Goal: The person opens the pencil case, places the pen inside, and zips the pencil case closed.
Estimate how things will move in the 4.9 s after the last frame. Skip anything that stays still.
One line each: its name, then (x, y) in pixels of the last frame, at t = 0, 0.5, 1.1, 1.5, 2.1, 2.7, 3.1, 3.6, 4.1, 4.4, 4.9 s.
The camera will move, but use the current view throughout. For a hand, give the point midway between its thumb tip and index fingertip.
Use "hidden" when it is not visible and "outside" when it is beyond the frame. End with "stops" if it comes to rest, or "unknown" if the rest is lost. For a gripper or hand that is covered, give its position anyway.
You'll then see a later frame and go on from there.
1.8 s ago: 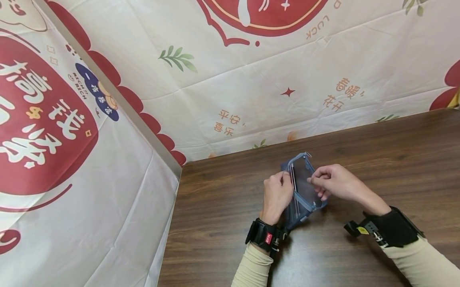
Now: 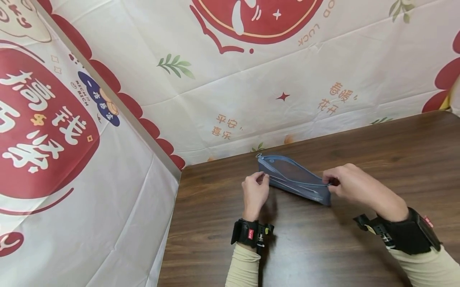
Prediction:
blue mesh pencil case: (294, 180) (301, 178) (308, 179) (308, 181) (310, 184) (310, 182) (310, 183) (311, 183) (310, 184) (305, 184) (305, 183)
left hand: (274, 173) (271, 173) (279, 176) (281, 180) (282, 181) (280, 181) (279, 182) (281, 180) (282, 181) (277, 180) (277, 181)
right hand: (334, 187) (344, 182) (348, 177) (342, 172) (285, 178) (273, 178) (273, 178) (274, 174) unknown

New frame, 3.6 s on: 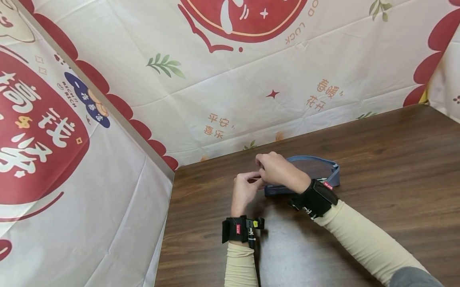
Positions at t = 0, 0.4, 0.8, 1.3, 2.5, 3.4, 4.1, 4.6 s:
blue mesh pencil case: (302, 177) (301, 178) (297, 178) (297, 177) (291, 176) stops
left hand: (274, 176) (274, 176) (270, 176) (270, 176) (265, 176) (260, 176) stops

